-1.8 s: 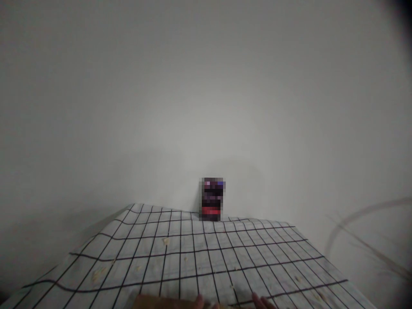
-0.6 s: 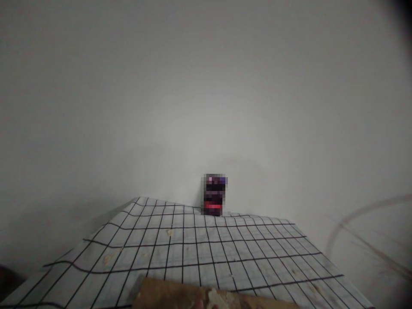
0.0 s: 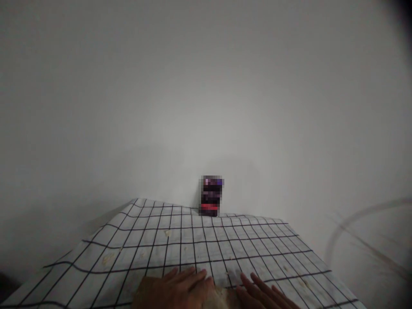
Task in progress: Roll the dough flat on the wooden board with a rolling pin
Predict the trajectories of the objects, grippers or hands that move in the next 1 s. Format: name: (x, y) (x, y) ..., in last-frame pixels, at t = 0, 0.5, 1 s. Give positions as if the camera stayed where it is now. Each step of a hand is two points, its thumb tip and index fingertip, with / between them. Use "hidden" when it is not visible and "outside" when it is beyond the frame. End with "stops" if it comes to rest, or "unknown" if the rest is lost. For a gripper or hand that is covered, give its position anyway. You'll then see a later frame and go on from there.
white rolling pin: hidden (222, 290) outside

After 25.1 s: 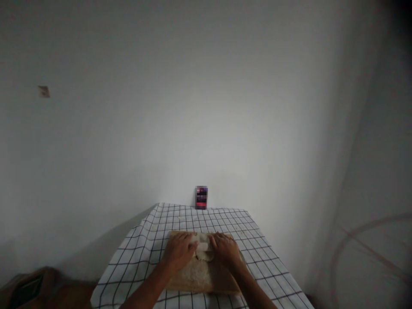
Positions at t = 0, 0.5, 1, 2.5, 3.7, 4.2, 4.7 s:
white rolling pin: (203, 246) (202, 240) (204, 239) (204, 243) (205, 238) (206, 238) (206, 252)
left hand: (196, 242)/(197, 238) (193, 229)/(199, 227) (196, 231)/(196, 233) (194, 233)/(195, 235) (199, 224)/(195, 223) unknown
right hand: (212, 237)/(211, 241) (213, 230)/(211, 233) (213, 232)/(213, 237) (215, 235)/(213, 238) (214, 225)/(214, 229) (214, 224)/(215, 229) (219, 248)/(217, 248)

